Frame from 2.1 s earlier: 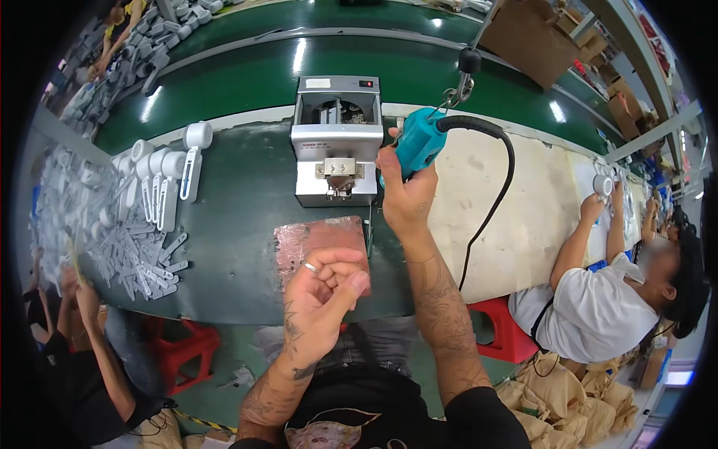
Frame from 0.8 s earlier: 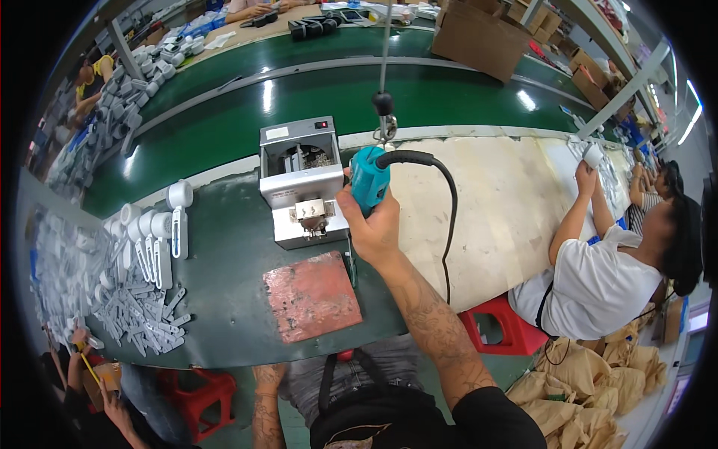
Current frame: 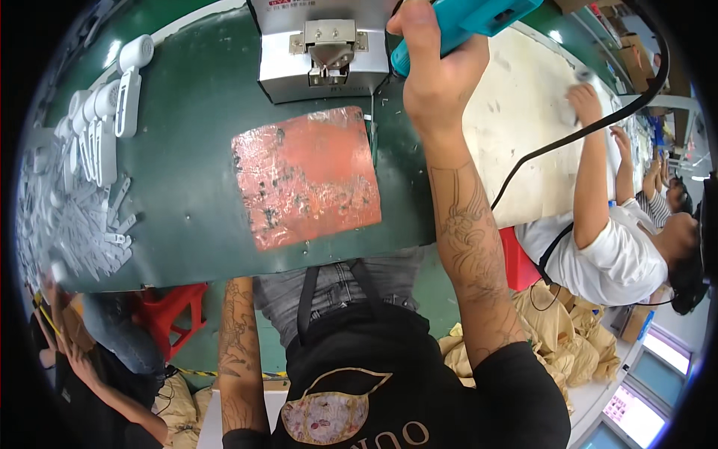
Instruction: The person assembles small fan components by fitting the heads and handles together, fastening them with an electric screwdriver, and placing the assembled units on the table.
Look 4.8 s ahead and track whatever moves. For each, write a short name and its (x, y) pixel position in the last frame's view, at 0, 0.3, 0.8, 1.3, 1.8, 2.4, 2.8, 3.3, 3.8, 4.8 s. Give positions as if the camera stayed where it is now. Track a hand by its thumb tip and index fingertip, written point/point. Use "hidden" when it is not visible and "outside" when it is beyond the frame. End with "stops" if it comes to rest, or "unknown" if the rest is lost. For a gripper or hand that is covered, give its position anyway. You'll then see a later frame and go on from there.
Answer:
teal electric screwdriver: (462, 20) (448, 38) (494, 50) (536, 67) (572, 234) (557, 230) (571, 224) (555, 180) (542, 151) (490, 125)
white handheld fan: (583, 85) (583, 85) (583, 85) (583, 85) (519, 99) (445, 190) (368, 213) (359, 201) (348, 199) (394, 219)
left hand: (256, 238)/(251, 234) (258, 232)/(252, 227) (262, 244)/(252, 236) (337, 261)/(335, 251) (522, 104)/(489, 82) (374, 183)/(367, 155) (370, 200)/(358, 172) (370, 198)/(359, 173) (364, 195)/(343, 178) (361, 198)/(341, 180)
right hand: (417, 11)/outside outside outside (490, 67)/(489, 57) (531, 227)/(556, 194) (522, 249)/(501, 198) (539, 278)/(458, 151) (526, 241)/(438, 116) (517, 204)/(427, 97) (450, 168)/(382, 84)

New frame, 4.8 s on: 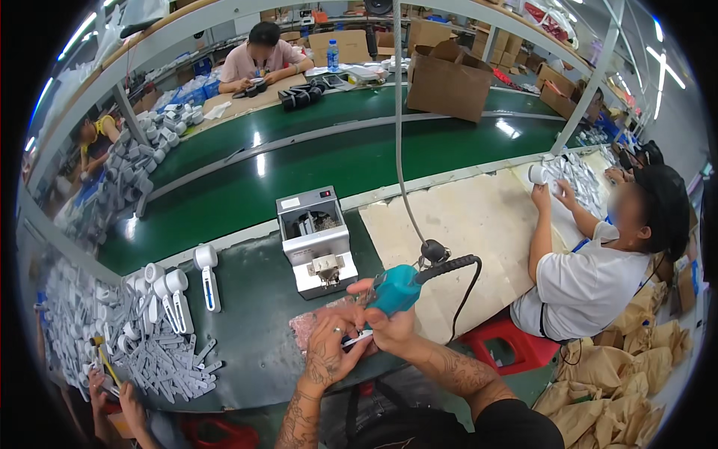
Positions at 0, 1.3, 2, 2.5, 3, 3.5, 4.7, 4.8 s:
teal electric screwdriver: (395, 291) (403, 289) (339, 234) (376, 254) (372, 265) (360, 260) (388, 272) (385, 274)
white handheld fan: (360, 336) (361, 334) (348, 324) (350, 321) (346, 321) (345, 323) stops
left hand: (365, 340)/(351, 333) (368, 339)/(359, 323) (359, 330)/(349, 309) (362, 330)/(346, 313) (360, 330)/(344, 315) (359, 330)/(345, 310) (350, 326)/(347, 310) (349, 327)/(345, 310)
right hand: (374, 316)/(352, 288) (379, 312)/(362, 287) (312, 250)/(314, 242) (347, 271)/(344, 260) (345, 284)/(344, 277) (336, 279)/(338, 273) (362, 291)/(356, 278) (359, 294)/(355, 283)

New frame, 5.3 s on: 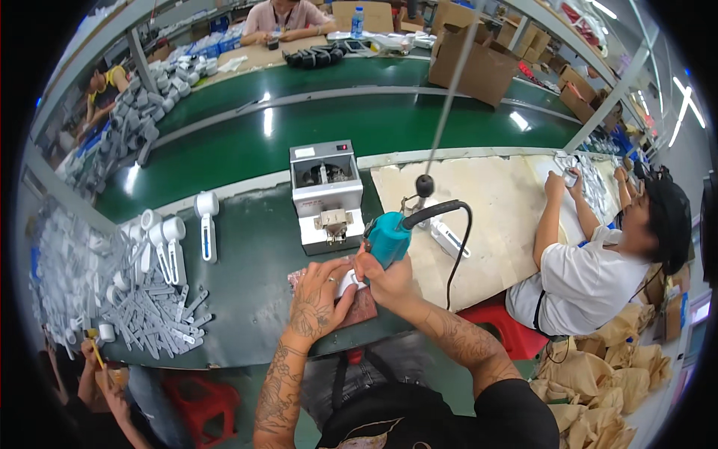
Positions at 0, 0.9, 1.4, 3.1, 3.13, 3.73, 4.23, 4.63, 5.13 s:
teal electric screwdriver: (387, 239) (486, 280) (486, 278) (393, 195) (385, 191) (368, 190) (383, 214) (378, 212) (359, 186)
white handheld fan: (351, 281) (195, 262) (195, 262) (195, 262) (195, 262) hidden hidden hidden hidden
white handheld fan: (444, 233) (444, 233) (444, 233) (362, 281) (361, 281) (353, 275) stops
left hand: (353, 290)/(350, 266) (512, 391)/(536, 343) (412, 270)/(411, 251) (360, 285)/(353, 272) (362, 286)/(354, 271) (357, 286)/(349, 264) (359, 286)/(347, 268) (359, 285)/(344, 269) (354, 284)/(346, 268)
right hand: (358, 257)/(355, 255) (463, 292)/(455, 267) (459, 286)/(458, 265) (366, 208)/(356, 203) (356, 204)/(349, 198) (339, 204)/(337, 202) (354, 226)/(353, 226) (347, 227)/(352, 235) (331, 196)/(331, 195)

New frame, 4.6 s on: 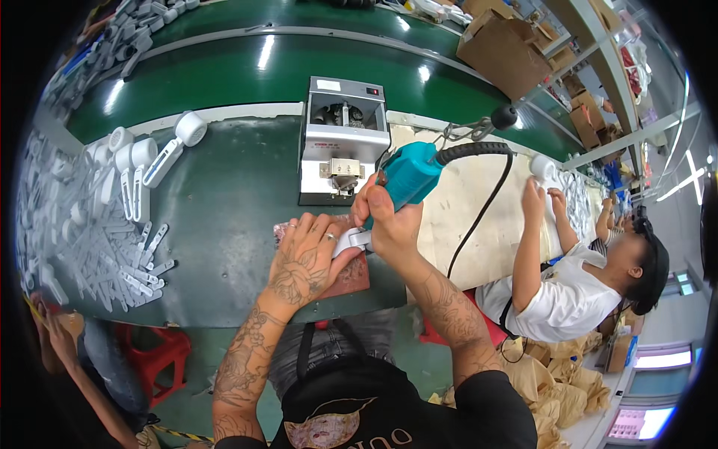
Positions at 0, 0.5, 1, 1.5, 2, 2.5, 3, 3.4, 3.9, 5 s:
teal electric screwdriver: (406, 177) (394, 142) (428, 194) (412, 201) (385, 210) (486, 274) (405, 220) (412, 223) (426, 182) (437, 184)
white handheld fan: (353, 239) (355, 241) (352, 239) (348, 240) (333, 267) (323, 236) hidden hidden hidden hidden
left hand: (355, 252)/(339, 230) (350, 250)/(342, 229) (343, 245)/(342, 227) (341, 247)/(341, 227) (333, 265)/(337, 249) (292, 256)/(282, 239) (239, 177)/(229, 161) (248, 172)/(239, 156) (247, 177)/(242, 168) (265, 158)/(257, 155)
right hand: (369, 186)/(365, 195) (360, 145)/(354, 144) (395, 205)/(379, 192) (376, 215)/(371, 216) (363, 234)/(361, 217) (454, 282)/(440, 261) (389, 243)/(392, 225) (399, 250)/(403, 219) (412, 193)/(412, 183) (411, 169)/(430, 152)

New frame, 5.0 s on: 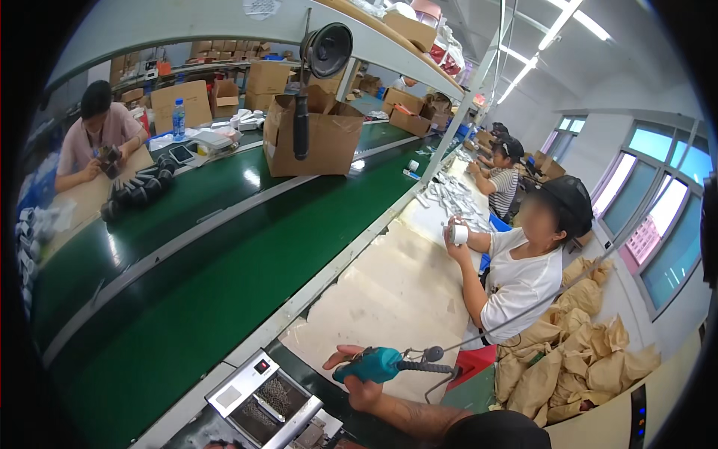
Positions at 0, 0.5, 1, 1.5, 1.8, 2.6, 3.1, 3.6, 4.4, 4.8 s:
teal electric screwdriver: (370, 366) (364, 365) (357, 363) (352, 368) (350, 369) (344, 372) (330, 371) (338, 371) (337, 370) (327, 380)
right hand: (341, 375)/(340, 344) (339, 376)/(335, 345) (331, 374)/(346, 334) (327, 378)/(325, 349) (325, 379)/(322, 352) (322, 382)/(320, 368) (313, 382)/(310, 361) (315, 382)/(314, 368) (315, 379)/(314, 367) (311, 395)/(309, 382)

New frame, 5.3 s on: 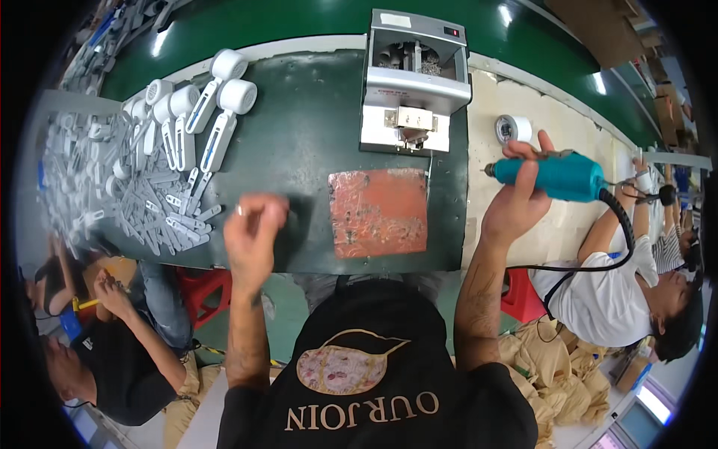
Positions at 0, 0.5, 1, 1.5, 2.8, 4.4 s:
teal electric screwdriver: (552, 176) (546, 225) (546, 246) (564, 279) (577, 241) (487, 165)
white handheld fan: (516, 137) (516, 137) (516, 137) (516, 137) (420, 213) (412, 204)
left hand: (282, 208)/(281, 207) (332, 282)/(342, 271) (342, 286)/(348, 276) (469, 280)/(461, 272) (409, 224)/(413, 196) (413, 220)/(397, 192)
right hand: (532, 159)/(544, 137) (522, 212)/(535, 179) (516, 239)/(538, 213) (538, 272)/(559, 249) (557, 256)/(527, 200) (441, 173)/(436, 163)

